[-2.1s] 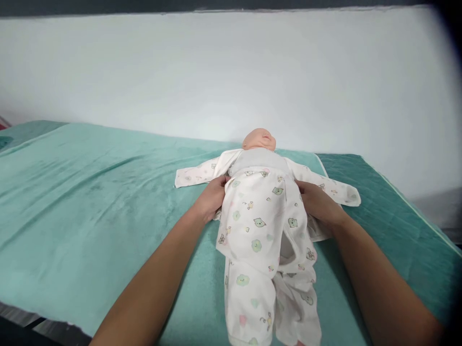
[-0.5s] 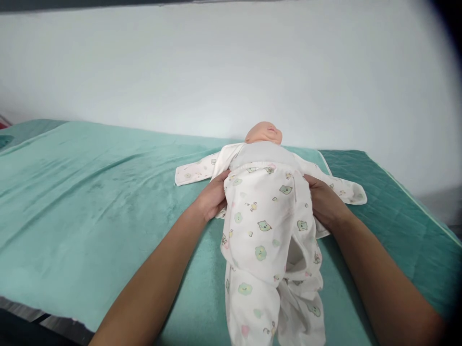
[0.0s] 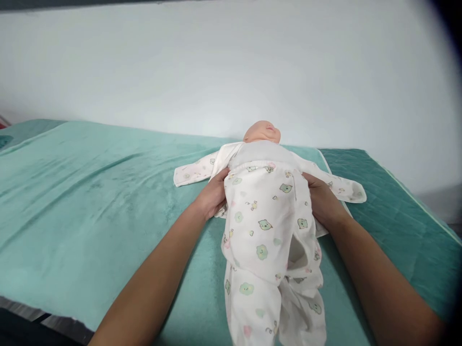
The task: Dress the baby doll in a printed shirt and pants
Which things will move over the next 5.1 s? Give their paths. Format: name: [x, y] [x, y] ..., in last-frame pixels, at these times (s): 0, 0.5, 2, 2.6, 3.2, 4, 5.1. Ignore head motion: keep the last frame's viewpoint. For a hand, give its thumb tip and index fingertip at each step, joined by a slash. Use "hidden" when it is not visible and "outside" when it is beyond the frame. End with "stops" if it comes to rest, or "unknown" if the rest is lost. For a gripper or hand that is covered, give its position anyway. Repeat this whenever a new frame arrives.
left hand: [249, 178]/[248, 169] [247, 179]/[247, 174] [247, 184]/[247, 177] [247, 185]/[248, 175] [249, 181]/[250, 174] [237, 177]/[239, 177] [250, 179]/[245, 178]

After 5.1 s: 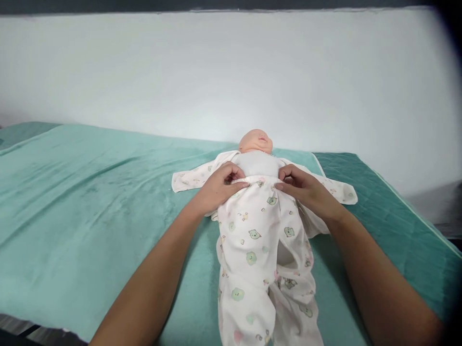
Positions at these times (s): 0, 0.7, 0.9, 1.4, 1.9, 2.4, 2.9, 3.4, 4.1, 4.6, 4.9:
white printed baby pants: [264, 257] [263, 248] [263, 243] [263, 238] [263, 239] [260, 236] [261, 239] [261, 239] [261, 240] [261, 244] [261, 244]
left hand: [248, 182]/[243, 181] [242, 165]/[237, 167] [240, 162]/[236, 165] [240, 162]/[242, 163] [241, 162]/[239, 164] [234, 153]/[233, 155] [235, 157]/[242, 158] [234, 158]/[238, 160] [234, 157]/[238, 160] [231, 157]/[234, 156] [216, 188]/[221, 184]
right hand: [277, 184]/[281, 183] [270, 166]/[276, 172] [268, 156]/[272, 162] [276, 161]/[275, 163] [272, 163]/[273, 169] [270, 150]/[272, 158] [272, 157]/[269, 159] [272, 157]/[269, 159] [272, 157]/[269, 159] [285, 158]/[281, 153] [283, 276]/[278, 247]

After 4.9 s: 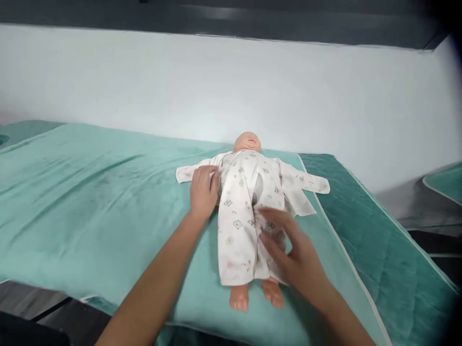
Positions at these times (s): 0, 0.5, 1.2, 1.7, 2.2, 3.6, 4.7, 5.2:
white printed baby pants: [250, 215] [251, 214] [252, 217] [253, 218] [253, 226] [256, 225] [257, 220] [248, 204]
left hand: [217, 176]/[220, 174] [246, 296]/[251, 288] [230, 286]/[244, 279] [229, 287]/[237, 288] [211, 305]/[215, 303] [260, 316]/[265, 306] [248, 195]/[248, 195] [240, 146]/[238, 151]
right hand: [266, 233]/[263, 213] [258, 278]/[248, 273] [259, 286]/[254, 280] [255, 298]/[245, 296] [257, 312]/[245, 307] [298, 318]/[292, 308] [273, 228]/[265, 220] [257, 146]/[257, 150]

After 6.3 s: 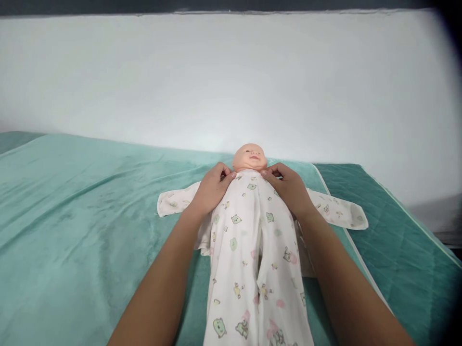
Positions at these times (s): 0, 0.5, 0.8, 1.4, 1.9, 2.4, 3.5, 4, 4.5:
white printed baby pants: [254, 262] [259, 296] [259, 296] [262, 287] [270, 293] [266, 303] [271, 285] [268, 286] [266, 281]
white printed baby shirt: [191, 195] [191, 195] [191, 195] [191, 195] [208, 210] [204, 217] [209, 210] stops
left hand: [233, 173]/[231, 178] [213, 203]/[220, 198] [216, 264]/[226, 258] [223, 258]/[228, 264] [234, 266]/[233, 252] [218, 278]/[220, 281] [233, 268]/[240, 254] [225, 271]/[225, 273] [219, 265]/[222, 265]
right hand: [264, 171]/[265, 177] [296, 195]/[290, 189] [300, 265]/[287, 255] [292, 275]/[279, 271] [289, 294]/[277, 267] [295, 294]/[278, 274] [299, 280]/[290, 278] [301, 278]/[302, 288] [299, 276]/[297, 277]

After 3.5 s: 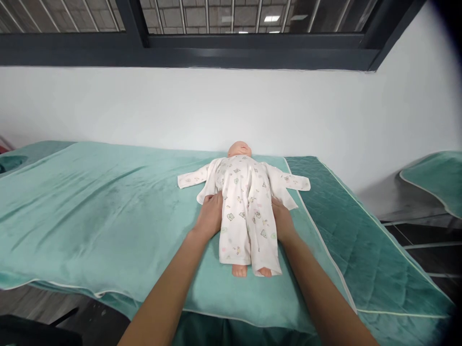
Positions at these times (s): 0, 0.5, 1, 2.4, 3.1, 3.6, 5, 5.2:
left hand: [226, 207]/[230, 201] [222, 210]/[221, 212] [218, 208]/[220, 209] [202, 196]/[199, 194] [194, 193]/[195, 193] [205, 195]/[205, 196] [200, 196]/[200, 191] [200, 192]/[202, 184]
right hand: [262, 208]/[259, 212] [265, 211]/[266, 217] [265, 212]/[265, 214] [271, 202]/[268, 200] [271, 203]/[267, 200] [286, 202]/[291, 196] [263, 198]/[254, 187] [255, 206]/[241, 199]

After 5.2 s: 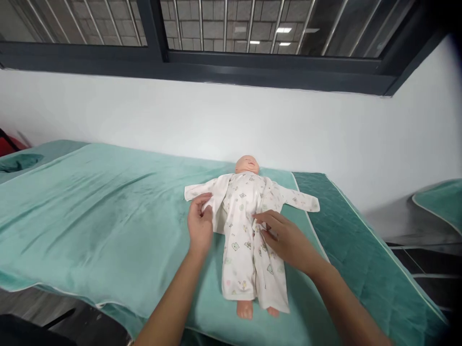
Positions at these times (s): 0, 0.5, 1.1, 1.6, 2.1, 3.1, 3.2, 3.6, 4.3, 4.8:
white printed baby shirt: [225, 193] [245, 193] [249, 198] [250, 200] stops
left hand: [209, 209]/[212, 201] [244, 218]/[256, 215] [245, 170]/[252, 171] [249, 170]/[248, 172] [251, 172]/[253, 172] [250, 175]/[251, 171] [250, 175]/[252, 171] [248, 175]/[255, 179] [250, 181]/[253, 185] [256, 182]/[257, 186]
right hand: [265, 229]/[251, 219] [270, 186]/[271, 191] [264, 172]/[266, 172] [257, 176]/[257, 179] [256, 173]/[254, 171] [251, 177]/[252, 175] [255, 175]/[253, 175] [258, 177]/[254, 178] [256, 183]/[260, 189] [259, 188]/[259, 190]

